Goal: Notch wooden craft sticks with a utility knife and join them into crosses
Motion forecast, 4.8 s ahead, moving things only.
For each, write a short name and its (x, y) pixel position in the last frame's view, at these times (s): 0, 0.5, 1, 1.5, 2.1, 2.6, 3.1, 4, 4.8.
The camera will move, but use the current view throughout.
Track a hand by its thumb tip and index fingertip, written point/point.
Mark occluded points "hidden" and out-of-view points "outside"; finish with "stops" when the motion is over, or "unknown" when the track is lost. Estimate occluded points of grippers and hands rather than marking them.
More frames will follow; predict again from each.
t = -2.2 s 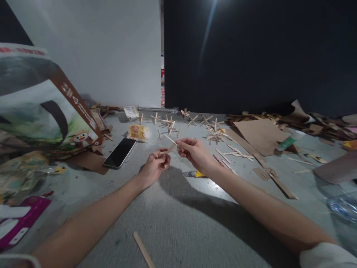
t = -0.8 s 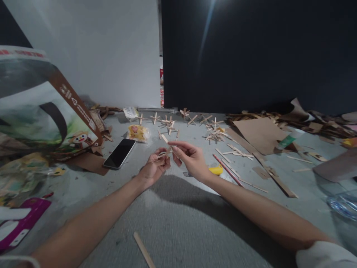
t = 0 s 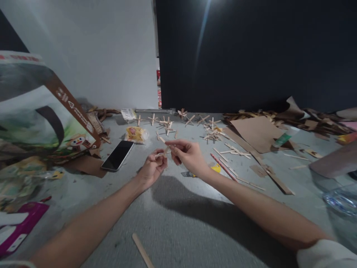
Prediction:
left hand: (166, 159)/(160, 151) (167, 159)/(161, 151) (169, 155)/(165, 150) (168, 152)/(167, 157) (169, 154)/(169, 153) (171, 155)/(170, 153) (172, 154)/(170, 158) (171, 153)/(170, 154) (171, 154)/(167, 147)
right hand: (168, 145)/(164, 146) (167, 150)/(163, 147) (169, 157)/(162, 151) (174, 156)/(165, 149) (171, 162)/(167, 154) (174, 155)/(173, 158) (173, 156)/(175, 161) (174, 151)/(180, 157) (174, 152)/(178, 159)

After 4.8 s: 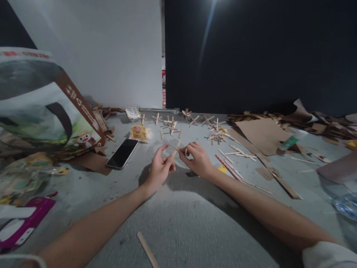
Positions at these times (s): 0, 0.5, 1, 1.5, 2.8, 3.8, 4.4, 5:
left hand: (177, 153)/(172, 146) (175, 153)/(172, 150) (174, 153)/(167, 148) (173, 152)/(170, 153) (175, 153)/(173, 154) (174, 153)/(168, 142) (172, 151)/(167, 147) (174, 152)/(168, 149)
right hand: (179, 151)/(183, 158) (178, 153)/(181, 158) (176, 157)/(178, 156) (179, 155)/(178, 159) (179, 156)/(185, 163) (178, 159)/(186, 164) (179, 155)/(180, 157) (176, 152)/(184, 157)

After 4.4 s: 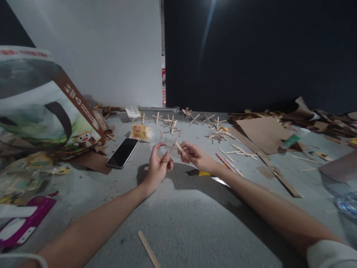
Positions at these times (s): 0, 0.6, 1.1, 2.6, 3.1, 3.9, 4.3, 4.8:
wooden craft stick cross: (177, 147) (178, 148) (177, 154) (178, 158) (179, 158) (179, 158) (174, 153) (173, 151)
left hand: (172, 150)/(167, 146) (174, 151)/(168, 149) (175, 153)/(171, 144) (177, 155)/(174, 154) (178, 156)/(174, 154) (178, 156)/(173, 155) (173, 152)/(171, 150) (173, 152)/(172, 151)
right hand: (179, 154)/(181, 156) (177, 151)/(185, 156) (178, 155)/(182, 161) (182, 159)/(181, 163) (181, 161)/(179, 164) (183, 160)/(180, 163) (182, 157)/(179, 153) (180, 155)/(175, 158)

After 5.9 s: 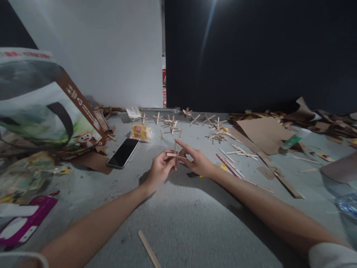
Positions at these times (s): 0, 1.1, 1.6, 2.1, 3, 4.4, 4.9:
left hand: (180, 157)/(176, 155) (176, 155)/(172, 149) (177, 153)/(173, 151) (177, 154)/(175, 157) (179, 156)/(177, 161) (172, 151)/(168, 157) (174, 149)/(170, 155)
right hand: (179, 158)/(173, 140) (178, 159)/(170, 151) (179, 156)/(172, 141) (178, 154)/(172, 149) (183, 155)/(172, 155) (176, 153)/(176, 163) (178, 152)/(177, 163)

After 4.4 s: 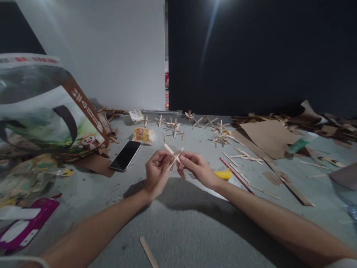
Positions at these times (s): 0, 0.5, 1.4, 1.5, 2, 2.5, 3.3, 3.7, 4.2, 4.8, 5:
wooden craft stick cross: (176, 156) (178, 154) (181, 150) (180, 150) (179, 153) (177, 151) (179, 155) stops
left hand: (175, 154)/(171, 160) (177, 152)/(173, 158) (179, 154)/(176, 154) (181, 155)/(175, 146) (182, 158)/(178, 148) (180, 156)/(176, 154) (177, 157)/(170, 145) (179, 155)/(172, 141) (182, 156)/(176, 152) (182, 158)/(178, 154) (182, 157)/(179, 155)
right hand: (180, 157)/(179, 167) (182, 155)/(180, 166) (184, 152)/(188, 161) (184, 151)/(188, 161) (182, 151)/(186, 163) (182, 154)/(181, 154) (185, 163)/(180, 167) (185, 163)/(181, 163) (191, 156)/(181, 152) (182, 156)/(181, 161) (182, 155)/(181, 161)

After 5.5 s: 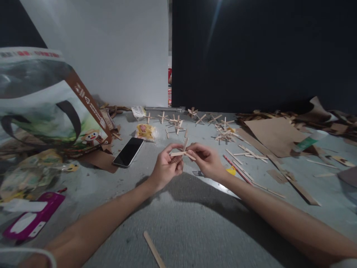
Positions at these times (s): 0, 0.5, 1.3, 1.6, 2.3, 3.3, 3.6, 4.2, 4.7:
left hand: (188, 154)/(182, 149) (187, 152)/(184, 144) (186, 154)/(182, 136) (187, 154)/(184, 136) (181, 152)/(182, 136) (180, 151)/(182, 138) (180, 151)/(181, 138) (181, 154)/(184, 139) (180, 155)/(184, 140)
right hand: (187, 151)/(186, 157) (188, 148)/(188, 155) (185, 151)/(186, 160) (188, 155)/(183, 158) (187, 158)/(179, 157) (185, 159)/(175, 158) stops

